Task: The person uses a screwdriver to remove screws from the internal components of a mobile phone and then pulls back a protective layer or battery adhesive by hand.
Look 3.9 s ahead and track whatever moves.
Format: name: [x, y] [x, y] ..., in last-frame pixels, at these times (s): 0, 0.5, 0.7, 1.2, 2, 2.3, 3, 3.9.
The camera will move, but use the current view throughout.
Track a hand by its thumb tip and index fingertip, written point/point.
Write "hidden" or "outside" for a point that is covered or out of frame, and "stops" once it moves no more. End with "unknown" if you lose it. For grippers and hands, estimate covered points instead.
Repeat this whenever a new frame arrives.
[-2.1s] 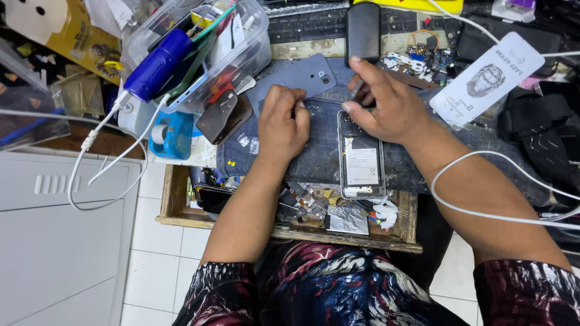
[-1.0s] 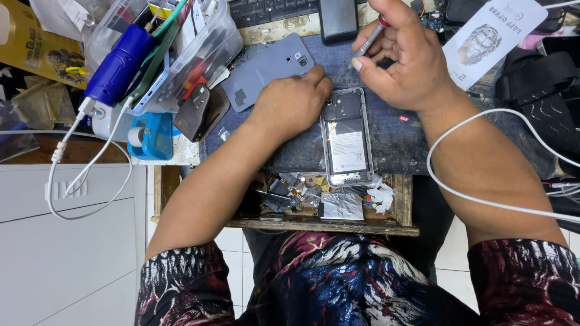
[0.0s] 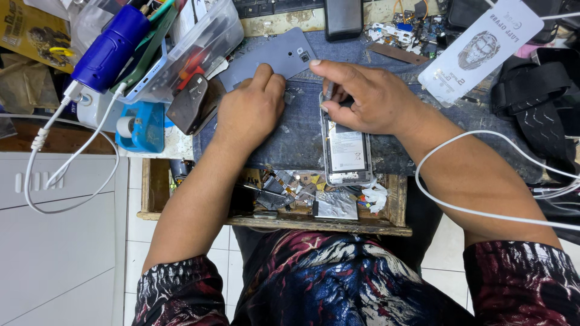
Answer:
small silver screwdriver with red cap: [329, 91] [331, 84] [335, 78] hidden hidden [319, 98] [319, 97] [339, 75]
left hand: [279, 96]/[277, 86] [302, 97]/[298, 95] [320, 104]/[323, 99] [321, 121]/[323, 108] [325, 115]/[315, 104] [325, 113]/[318, 102] [324, 115]/[316, 106] [321, 118]/[316, 111]
right hand: [326, 106]/[313, 68] [322, 106]/[319, 54] [325, 102]/[325, 48] [312, 121]/[299, 96] [316, 116]/[301, 84] [320, 108]/[306, 77] [320, 106]/[305, 75] [330, 95]/[334, 49]

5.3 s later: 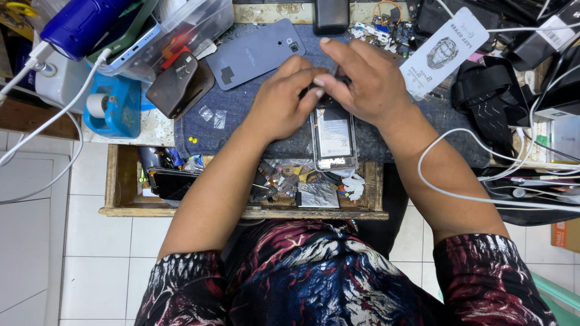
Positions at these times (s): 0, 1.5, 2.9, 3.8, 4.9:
small silver screwdriver with red cap: [341, 72] hidden hidden [358, 48] hidden
left hand: [318, 93]/[322, 74] [332, 77]/[333, 56] [332, 83]/[329, 72] [324, 95]/[325, 77] [330, 93]/[334, 77]
right hand: [322, 81]/[326, 45] [332, 64]/[335, 16] [334, 77]/[342, 31] [345, 65]/[366, 11] [333, 82]/[338, 44]

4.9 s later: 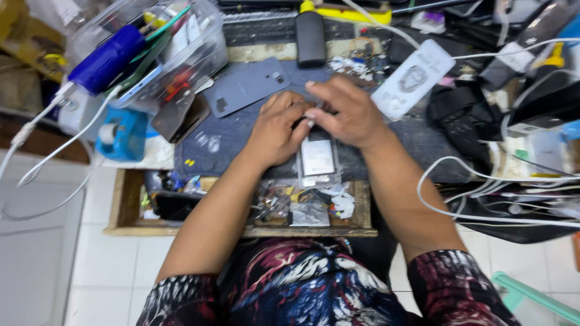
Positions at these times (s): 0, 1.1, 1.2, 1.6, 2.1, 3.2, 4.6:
small silver screwdriver with red cap: hidden hidden hidden hidden hidden [353, 88] [384, 137]
opened phone with exposed battery: [316, 150] [316, 150] [316, 150] [316, 150] [316, 150] [316, 150] [307, 117]
left hand: [307, 125]/[310, 111] [315, 124]/[317, 113] [315, 123]/[314, 109] [320, 120]/[315, 108] [307, 122]/[311, 110] [281, 119]/[273, 116] [289, 157]/[304, 135]
right hand: [309, 116]/[308, 85] [312, 120]/[310, 91] [310, 118]/[307, 86] [316, 110]/[312, 79] [326, 109]/[322, 76] [340, 100]/[362, 67] [375, 141]/[409, 117]

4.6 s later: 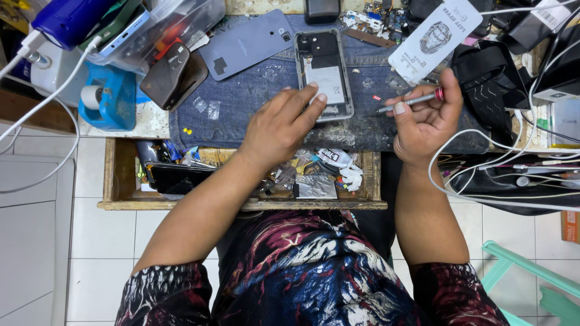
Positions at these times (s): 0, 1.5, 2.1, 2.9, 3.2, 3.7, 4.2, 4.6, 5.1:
small silver screwdriver with red cap: [410, 102] [385, 95] [355, 105] [368, 103] [366, 90] [359, 97] [352, 105] [360, 106] [372, 96]
opened phone with exposed battery: [324, 76] [326, 77] [325, 77] [337, 75] [337, 75] [325, 70] [322, 68] stops
left hand: [302, 124]/[321, 98] [339, 135]/[345, 109] [338, 131]/[340, 110] outside [324, 115]/[318, 120] [360, 115]/[368, 102] [361, 119]/[364, 105] [362, 121]/[362, 102] [342, 110]/[357, 95]
right hand: [399, 106]/[443, 78] [369, 96]/[410, 72] [351, 111]/[358, 85] [358, 112]/[367, 88] [351, 101]/[367, 74] [358, 98]/[374, 92] [351, 101]/[349, 86] [355, 107]/[354, 81] [362, 106]/[369, 79]

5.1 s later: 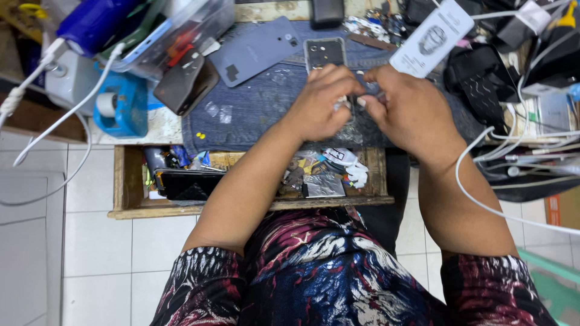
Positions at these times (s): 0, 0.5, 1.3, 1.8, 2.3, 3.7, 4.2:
small silver screwdriver with red cap: [373, 95] [392, 96] [394, 104] [381, 102] [367, 99] [376, 102] [380, 100]
opened phone with exposed battery: [327, 67] [334, 69] [337, 72] [336, 75] [328, 67] [337, 72] [334, 72]
left hand: [344, 110]/[358, 95] [342, 121]/[350, 105] [347, 122]/[345, 114] [282, 87]/[283, 81] [331, 109]/[340, 93] [332, 126]/[347, 105] [341, 124]/[344, 108]
right hand: [364, 105]/[369, 80] [375, 102]/[384, 79] [378, 107]/[389, 88] [363, 103]/[377, 93] [360, 109]/[365, 91] [368, 106]/[373, 89] [370, 109]/[374, 90]

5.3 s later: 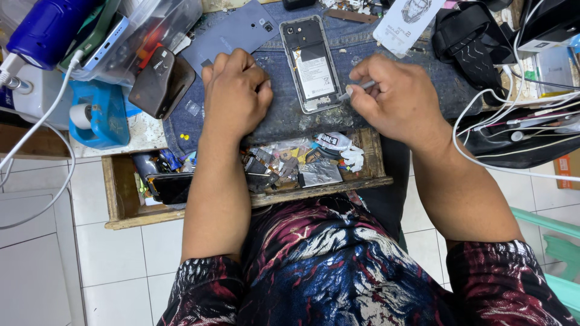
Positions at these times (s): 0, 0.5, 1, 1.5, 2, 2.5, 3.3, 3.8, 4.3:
small silver screwdriver with red cap: [364, 86] [361, 87] [352, 89] [342, 91] [344, 93] [352, 84] [356, 81] [352, 80] [348, 80]
left hand: [267, 84]/[266, 81] [266, 89]/[267, 83] [258, 72]/[260, 64] [294, 84]/[295, 75] [323, 121]/[324, 102] [325, 115]/[326, 101] [281, 86]/[277, 78] [288, 82]/[286, 74] [298, 86]/[302, 71]
right hand: [351, 89]/[359, 79] [345, 90]/[354, 80] [331, 96]/[332, 86] [332, 103]/[336, 79] [339, 102]/[337, 82] [341, 94]/[346, 74] [347, 80]/[355, 71] [335, 84]/[342, 76] [338, 92]/[345, 71]

